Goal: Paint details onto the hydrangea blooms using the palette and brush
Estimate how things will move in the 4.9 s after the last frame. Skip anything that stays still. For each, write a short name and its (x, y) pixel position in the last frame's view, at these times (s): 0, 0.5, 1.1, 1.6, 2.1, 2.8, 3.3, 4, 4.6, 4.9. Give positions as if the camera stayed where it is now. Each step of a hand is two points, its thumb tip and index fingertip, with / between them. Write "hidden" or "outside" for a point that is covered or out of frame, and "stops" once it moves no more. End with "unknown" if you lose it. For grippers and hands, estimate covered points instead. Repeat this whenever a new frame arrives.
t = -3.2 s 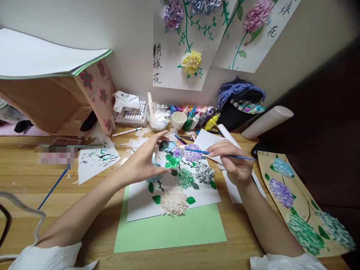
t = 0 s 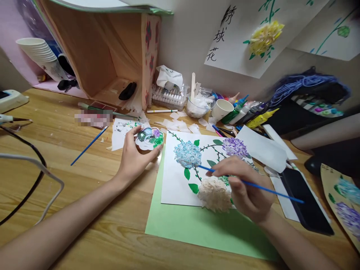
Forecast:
thin blue paintbrush: (242, 181) (212, 174) stops
left hand: (159, 146)/(142, 127) (161, 148)/(147, 129) stops
right hand: (227, 178)/(212, 175) (204, 172)/(196, 176) stops

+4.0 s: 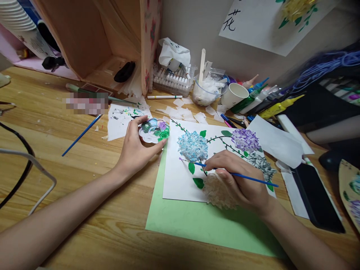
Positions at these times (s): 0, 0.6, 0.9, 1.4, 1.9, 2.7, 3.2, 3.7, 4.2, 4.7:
small white paint palette: (154, 130) (154, 131) (154, 131) (156, 133) (166, 141) (159, 133) stops
thin blue paintbrush: (228, 173) (227, 173) (226, 172) (236, 168) (228, 161) (232, 171) (228, 167) stops
left hand: (164, 141)/(149, 117) (164, 141)/(149, 117) (164, 141)/(149, 117) (166, 144)/(151, 118) (173, 156)/(168, 124) (167, 146)/(157, 118) stops
right hand: (217, 170)/(205, 174) (217, 172)/(205, 174) (215, 171)/(205, 173) (225, 168)/(211, 162) (218, 161)/(208, 154) (221, 168)/(207, 170) (219, 164)/(207, 167) stops

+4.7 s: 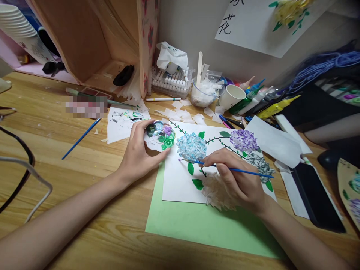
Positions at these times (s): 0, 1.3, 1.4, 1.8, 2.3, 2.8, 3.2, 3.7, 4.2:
thin blue paintbrush: (226, 168) (228, 168) (231, 170) (231, 171) (224, 171) (225, 170) (227, 170) (226, 168) (242, 167)
right hand: (216, 165)/(205, 168) (217, 165)/(206, 169) (219, 167)/(206, 168) (221, 167)/(208, 170) (215, 167)/(202, 170) (215, 167)/(203, 170) (217, 167)/(204, 170) (216, 166)/(205, 170) (237, 166)/(218, 164)

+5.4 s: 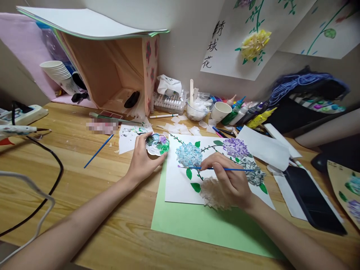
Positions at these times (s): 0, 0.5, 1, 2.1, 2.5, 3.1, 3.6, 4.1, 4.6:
thin blue paintbrush: (217, 169) (211, 168) (210, 168) (211, 168) (211, 168) (209, 169) (210, 169) (211, 168) (299, 136)
right hand: (215, 164)/(204, 172) (207, 163)/(197, 170) (207, 164)/(197, 170) (207, 164)/(198, 170) (207, 164)/(198, 170) (205, 167)/(197, 172) (206, 166)/(197, 171) (207, 164)/(198, 171) (285, 131)/(269, 131)

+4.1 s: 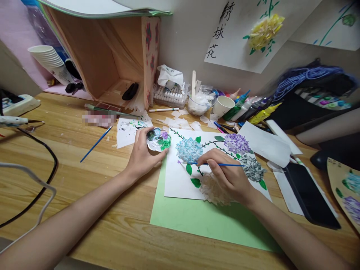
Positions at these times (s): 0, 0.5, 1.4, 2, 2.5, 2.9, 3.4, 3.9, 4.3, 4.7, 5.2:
small white paint palette: (158, 140) (160, 142) (171, 152) (172, 154) (161, 143) stops
thin blue paintbrush: (213, 164) (317, 131) (243, 152) (227, 154) (241, 154) (210, 156) (209, 158) (209, 159) (208, 159) (207, 160) (207, 163)
left hand: (165, 148)/(156, 128) (167, 150)/(157, 129) (174, 163)/(172, 137) (175, 167)/(174, 139) (169, 153)/(160, 130) stops
right hand: (209, 160)/(199, 166) (300, 125)/(282, 125) (232, 151)/(217, 156) (216, 153)/(205, 156) (231, 151)/(217, 159) (204, 154)/(198, 162) (201, 156)/(195, 163) (202, 157)/(195, 163) (200, 157)/(194, 163) (199, 159)/(194, 166) (199, 161)/(194, 168)

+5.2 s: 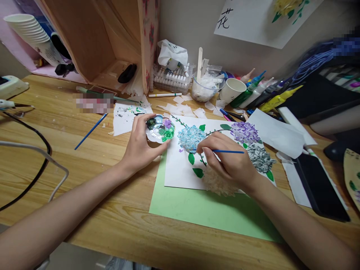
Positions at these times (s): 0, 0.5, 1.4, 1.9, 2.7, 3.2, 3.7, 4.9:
small white paint palette: (160, 128) (163, 133) stops
thin blue paintbrush: (213, 151) (252, 147) (252, 157) (216, 157) (212, 155) stops
left hand: (168, 141)/(159, 116) (170, 144)/(164, 117) (172, 147)/(167, 119) stops
right hand: (204, 148)/(197, 157) (237, 142)/(220, 144) (229, 150)/(215, 155) (204, 152)/(197, 158) (202, 151)/(196, 158) (202, 151)/(196, 158) (202, 152)/(196, 159) (204, 150)/(198, 157)

